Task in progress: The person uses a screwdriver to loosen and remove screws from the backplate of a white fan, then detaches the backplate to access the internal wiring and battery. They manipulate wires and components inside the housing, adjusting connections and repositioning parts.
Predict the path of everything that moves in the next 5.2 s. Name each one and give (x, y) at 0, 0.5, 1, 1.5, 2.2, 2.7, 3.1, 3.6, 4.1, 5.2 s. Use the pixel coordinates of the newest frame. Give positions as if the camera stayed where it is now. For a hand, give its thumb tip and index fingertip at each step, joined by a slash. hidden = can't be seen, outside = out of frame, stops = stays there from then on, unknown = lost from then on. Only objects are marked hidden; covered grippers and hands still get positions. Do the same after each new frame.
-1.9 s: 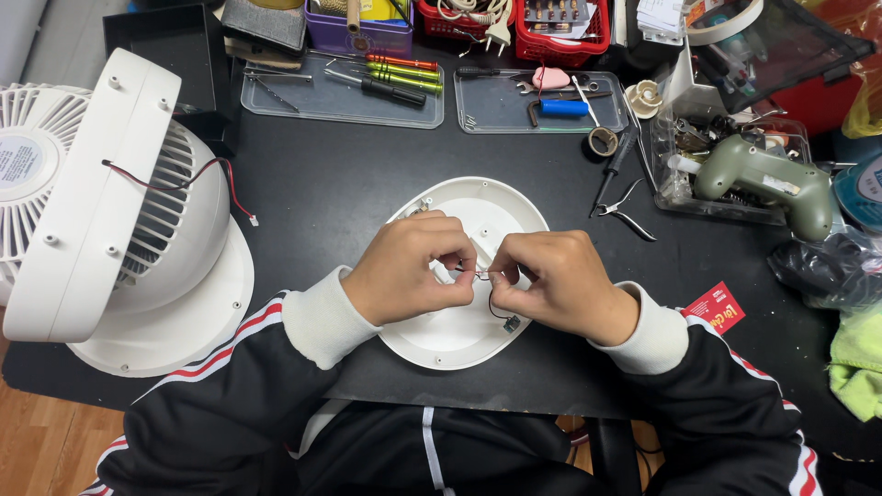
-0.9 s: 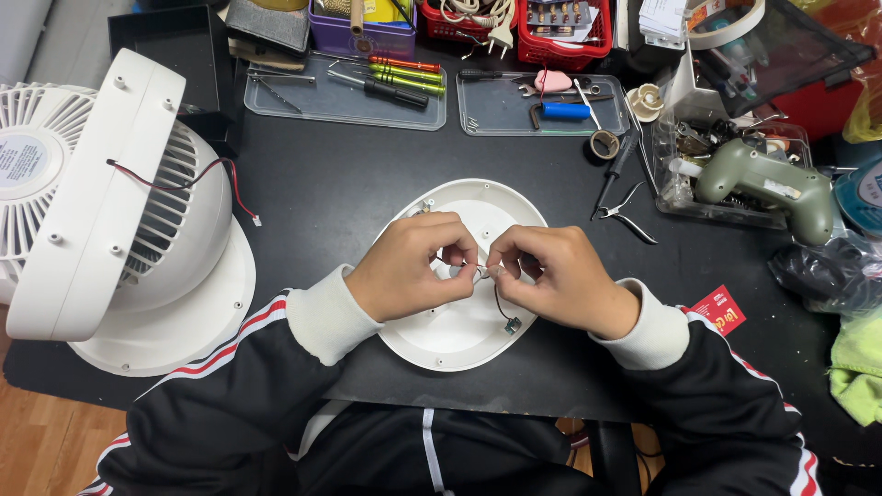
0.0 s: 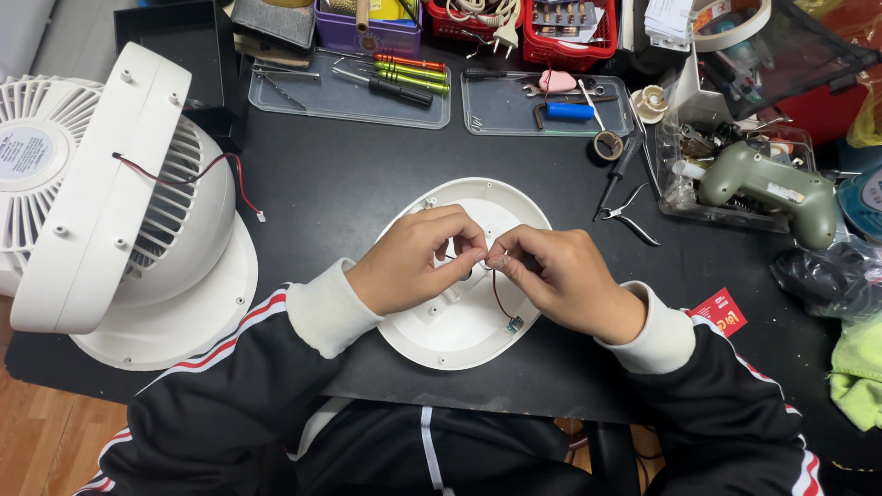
left hand: (479, 252)/(478, 254) (475, 250)/(472, 253) (475, 250)/(474, 253) (480, 253)/(479, 254) (484, 256)/(484, 256) (475, 255)/(473, 256) (475, 257)/(474, 258) (473, 257)/(472, 261) (479, 256)/(483, 255) (474, 271)/(466, 271)
right hand: (502, 257)/(497, 259) (497, 262)/(493, 265) (500, 261)/(496, 263) (498, 253)/(495, 255) (493, 247)/(491, 251) (491, 251)/(490, 253) (491, 257)/(489, 263) (490, 266)/(487, 268) (492, 260)/(488, 264) (485, 271)/(479, 273)

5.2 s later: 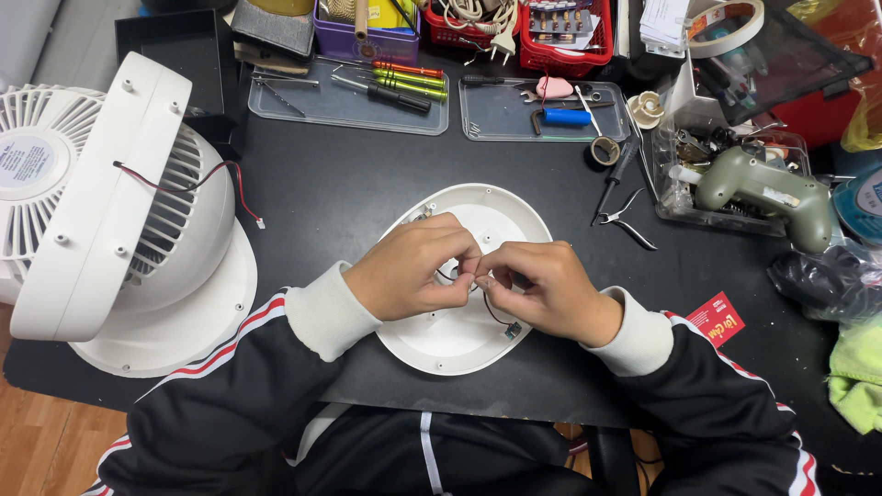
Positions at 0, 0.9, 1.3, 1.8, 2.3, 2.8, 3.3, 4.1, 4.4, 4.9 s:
red and black wires with small circuit board: (480, 281) (481, 280) (480, 273) (479, 273) (479, 272) (481, 254) (476, 263) (481, 276) (485, 270) (482, 248)
left hand: (472, 275)/(464, 276) (468, 272)/(467, 274) (467, 270)/(461, 270) (471, 271)/(463, 273) (469, 263)/(464, 270) (468, 260)/(481, 244) (427, 209)/(439, 198) (431, 294)/(433, 254) (484, 279)/(486, 266) (475, 258)/(471, 258)
right hand: (483, 276)/(477, 277) (488, 274)/(487, 275) (491, 271)/(490, 269) (488, 270)/(488, 274) (489, 273)/(488, 274) (501, 257)/(500, 259) (504, 248)/(503, 244) (488, 248)/(493, 253) (489, 251)/(492, 257) (492, 244)/(489, 236)

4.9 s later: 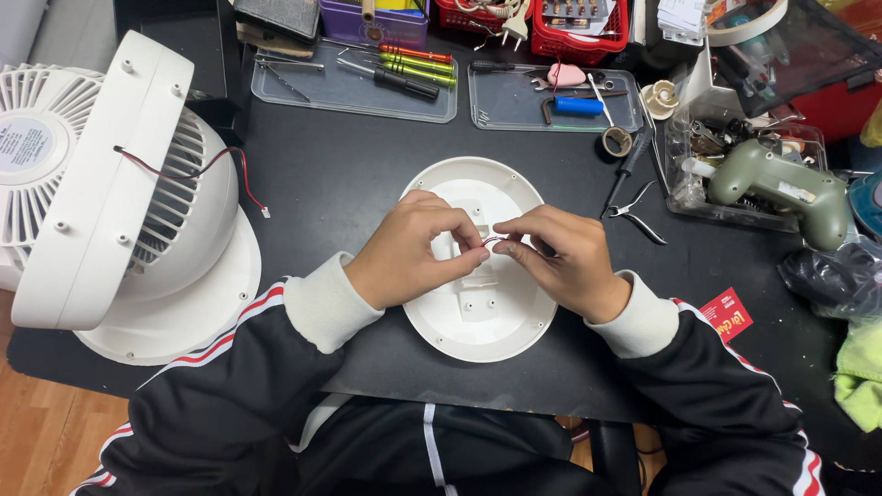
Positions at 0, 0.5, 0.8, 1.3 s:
right hand: (501, 238)/(498, 229) (510, 230)/(508, 234) (514, 231)/(515, 238) (521, 224)/(523, 228)

